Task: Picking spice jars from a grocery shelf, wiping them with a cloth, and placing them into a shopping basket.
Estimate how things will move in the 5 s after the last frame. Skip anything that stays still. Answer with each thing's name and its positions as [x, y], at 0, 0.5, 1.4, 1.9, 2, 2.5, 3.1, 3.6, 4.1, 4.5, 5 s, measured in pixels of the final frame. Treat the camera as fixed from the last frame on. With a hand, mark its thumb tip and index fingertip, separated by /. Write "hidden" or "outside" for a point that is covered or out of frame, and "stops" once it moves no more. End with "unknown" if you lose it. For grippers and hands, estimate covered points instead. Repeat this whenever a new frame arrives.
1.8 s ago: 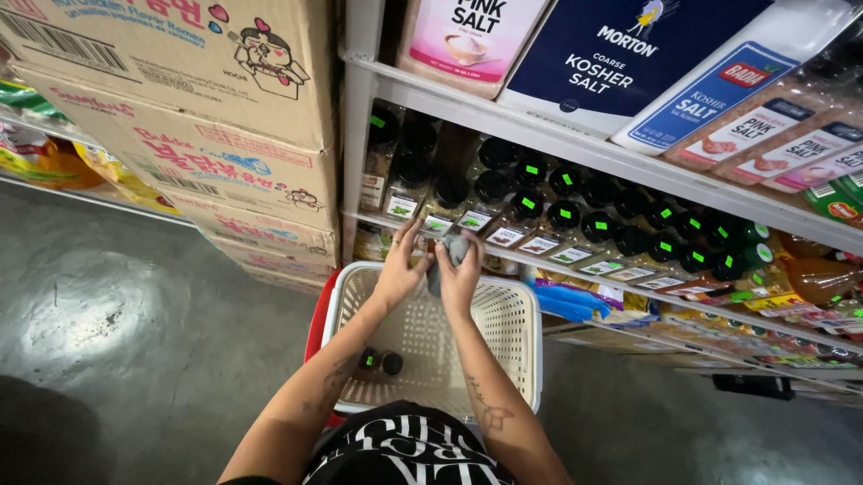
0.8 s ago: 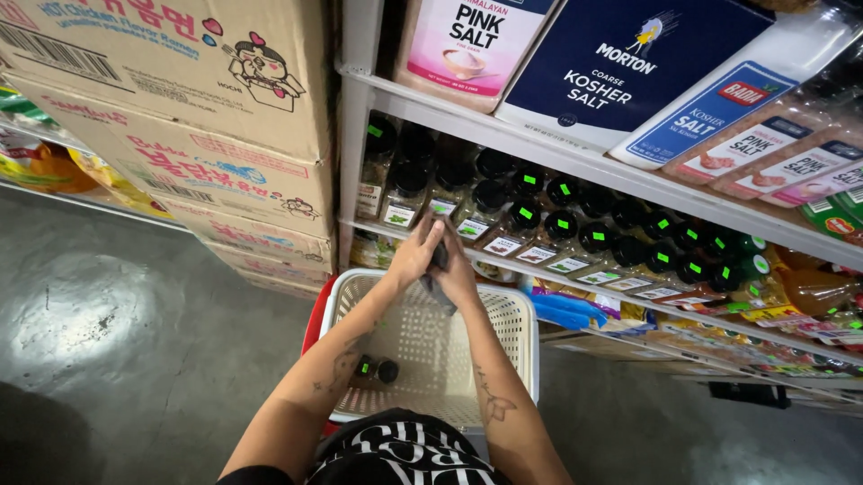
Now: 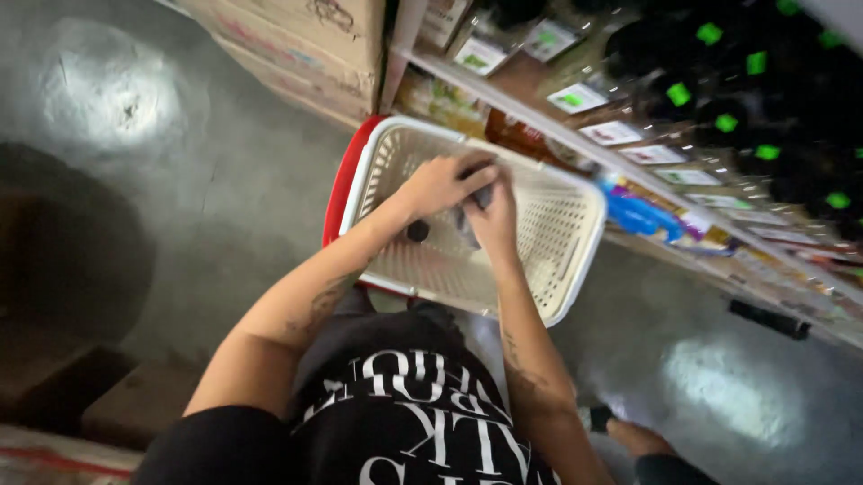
gray cloth: [472, 213] [421, 242] [477, 224] [501, 201] [512, 196] [544, 189] [567, 169] [593, 188] [567, 152] [507, 199] [530, 211]
rosemary jar with plain black lid: [417, 232] [406, 243] [454, 247] [512, 142] [522, 163] [537, 164] [552, 191] [560, 194] [528, 214] [511, 178] [546, 151]
left hand: [490, 170]/[486, 147] [412, 252]/[398, 245] [478, 261]/[471, 203] [487, 113]/[494, 107] [505, 127]/[506, 116] [528, 126]/[519, 116] [567, 160]/[533, 105] [554, 154]/[553, 126] [534, 144]/[541, 140] [515, 100]/[525, 123] [496, 71]/[530, 65]
right hand: [461, 186]/[478, 158] [414, 254]/[417, 225] [474, 200]/[484, 192] [503, 186]/[554, 140] [523, 167]/[576, 128] [533, 177]/[587, 140] [567, 151]/[547, 132] [641, 137]/[573, 109] [611, 125]/[607, 84] [497, 183]/[556, 140] [585, 171]/[543, 139]

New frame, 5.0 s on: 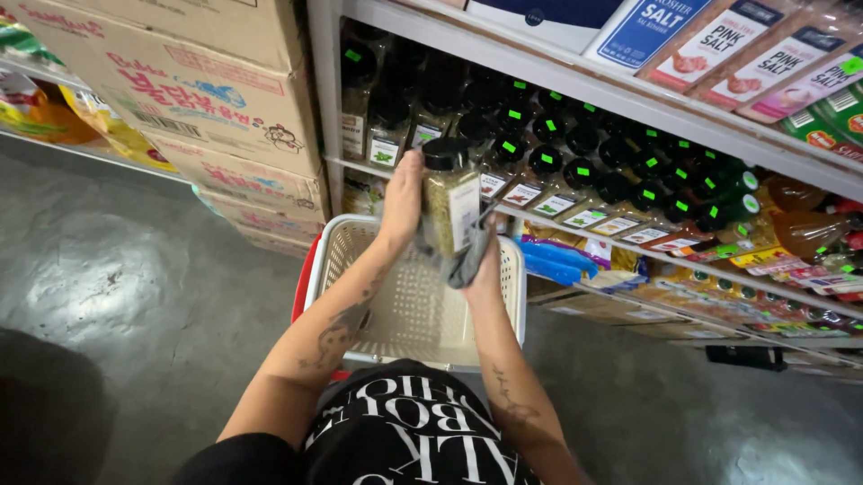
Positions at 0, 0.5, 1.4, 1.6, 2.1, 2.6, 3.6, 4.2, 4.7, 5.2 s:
gray cloth: [465, 259] [429, 219] [501, 193] [452, 201] [498, 179] [484, 167] [419, 229] [426, 194] [417, 196] [414, 198]
rosemary jar with plain black lid: [450, 199] [436, 188] [447, 220] [441, 233] [456, 216] [455, 220] [404, 174] [412, 149] [409, 137] [409, 133]
left hand: [407, 159]/[435, 158] [416, 161]/[432, 177] [464, 230]/[438, 181] [463, 245]/[457, 197] [471, 230]/[449, 178] [445, 180]/[449, 187] [407, 208]/[390, 160] [402, 179]/[395, 153] [400, 194]/[395, 167] [402, 190]/[395, 163]
right hand: [493, 219]/[461, 206] [429, 215]/[468, 175] [495, 214]/[481, 214] [436, 208]/[447, 187] [492, 177]/[513, 153] [485, 183]/[499, 152] [413, 203]/[436, 170] [415, 182]/[443, 165] [412, 190]/[423, 181] [409, 203]/[420, 170]

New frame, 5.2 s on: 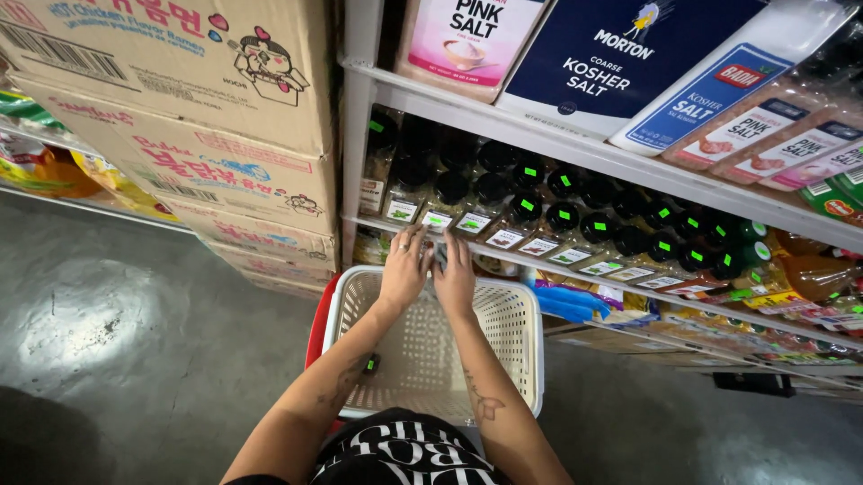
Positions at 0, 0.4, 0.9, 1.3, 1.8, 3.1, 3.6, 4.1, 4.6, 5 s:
gray cloth: [440, 256] [439, 265] [442, 271] [444, 276] [447, 282] [398, 367] [453, 352] [485, 334] [492, 329] [496, 332]
rosemary jar with plain black lid: [444, 203] [448, 196] [448, 187] [454, 187] [453, 179] [461, 184] stops
rosemary jar with green-stickered black lid: [368, 365] [368, 365] hidden hidden hidden [387, 372] [437, 358] [462, 318] [478, 294] [483, 281]
left hand: [430, 251]/[423, 224] [435, 239]/[429, 216] [451, 233]/[436, 211] [455, 231]/[439, 207] [455, 225]/[439, 203] [393, 366]/[389, 341] [434, 383]/[439, 323] [444, 309]/[453, 307] [452, 270]/[459, 268] [435, 243]/[460, 235]
right hand: [434, 260]/[446, 229] [437, 252]/[450, 218] [430, 246]/[447, 210] [435, 248]/[452, 214] [438, 242]/[456, 209] [389, 372]/[404, 360] [451, 336]/[452, 334] [489, 334]/[484, 307] [508, 312]/[500, 300] [507, 282]/[489, 283]

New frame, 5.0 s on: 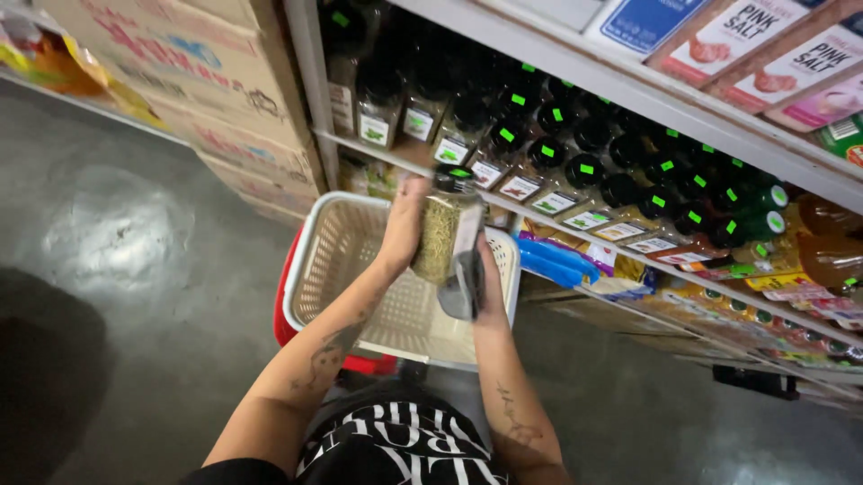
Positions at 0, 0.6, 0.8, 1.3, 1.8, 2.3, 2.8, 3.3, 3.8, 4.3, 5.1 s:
gray cloth: [464, 283] [442, 194] [439, 235] [442, 235] [433, 246] [440, 255] [432, 253] [478, 218] [437, 253] [443, 250] [441, 263]
rosemary jar with green-stickered black lid: [446, 225] [434, 186] [440, 196] [435, 202] [436, 203] [450, 204] [442, 195] [434, 197] [442, 206] [447, 199] [422, 199]
left hand: [401, 179]/[434, 174] [432, 162]/[426, 153] [424, 161]/[439, 168] [430, 192]/[429, 189] [421, 187]/[437, 180] [459, 223]/[454, 177] [444, 188]/[445, 186] [390, 172]/[436, 174] [449, 216]/[423, 160] [442, 199]/[435, 170] [376, 176]/[418, 173]
right hand: [483, 233]/[465, 233] [436, 212]/[469, 182] [465, 207]/[485, 175] [455, 217]/[480, 189] [444, 206]/[452, 178] [494, 211]/[500, 189] [471, 207]/[489, 167] [524, 211]/[503, 182] [484, 206]/[494, 188] [488, 193]/[485, 181] [435, 209]/[434, 187]

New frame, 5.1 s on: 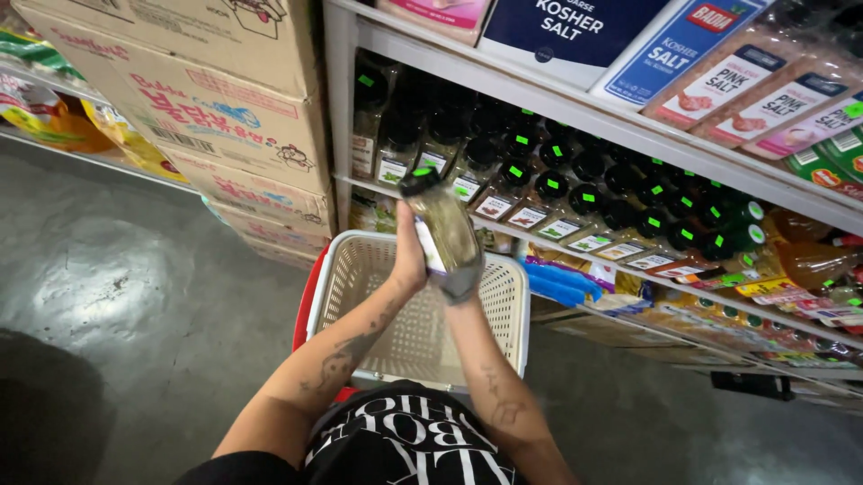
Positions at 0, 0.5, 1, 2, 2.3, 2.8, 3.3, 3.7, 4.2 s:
gray cloth: [461, 280] [448, 288] [434, 240] [435, 223] stops
rosemary jar with green-stickered black lid: [440, 224] [446, 231] [434, 188] [435, 165] stops
left hand: [397, 206]/[433, 201] [449, 261]/[430, 205] [412, 203]/[405, 178] [413, 189]/[405, 187] [411, 184]/[403, 184] [413, 182]/[405, 185] [400, 176]/[393, 173] stops
right hand: [454, 232]/[450, 212] [427, 270]/[441, 239] [424, 207]/[449, 189] [434, 191]/[446, 191] [432, 190]/[442, 195] [432, 188]/[441, 195] [436, 188]/[448, 187] stops

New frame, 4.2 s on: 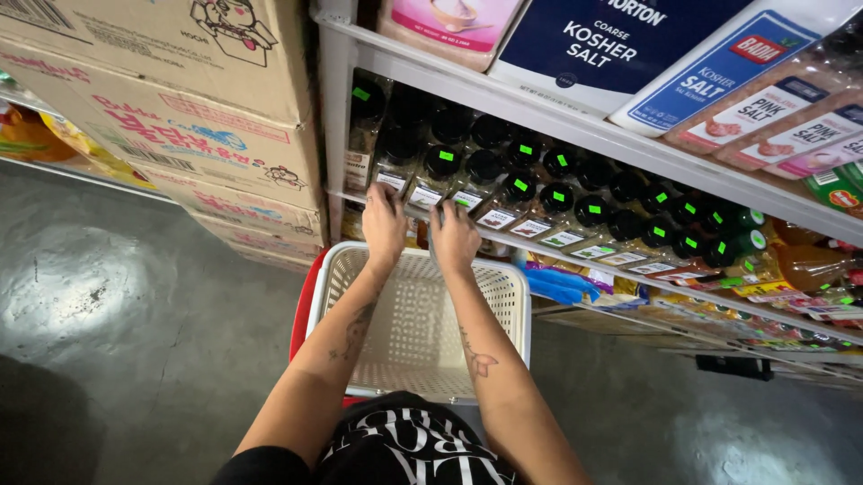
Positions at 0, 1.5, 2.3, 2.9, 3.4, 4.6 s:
gray cloth: [433, 245] [488, 292] [429, 381] [459, 275] [461, 215] [402, 378]
parsley jar with black lid: [476, 183] [468, 296] [416, 366] [404, 282] stops
parsley jar with black lid: [489, 133] [489, 133] [489, 133] [489, 133] [476, 158] [399, 367]
left hand: [396, 195]/[389, 192] [445, 300]/[441, 309] [423, 368]/[422, 382] [444, 255]/[459, 249] [444, 197]/[466, 207] [393, 362]/[412, 372]
right hand: [434, 206]/[447, 204] [470, 328]/[489, 291] [421, 374]/[418, 359] [467, 248]/[468, 228] [459, 187]/[488, 139] [406, 372]/[398, 349]

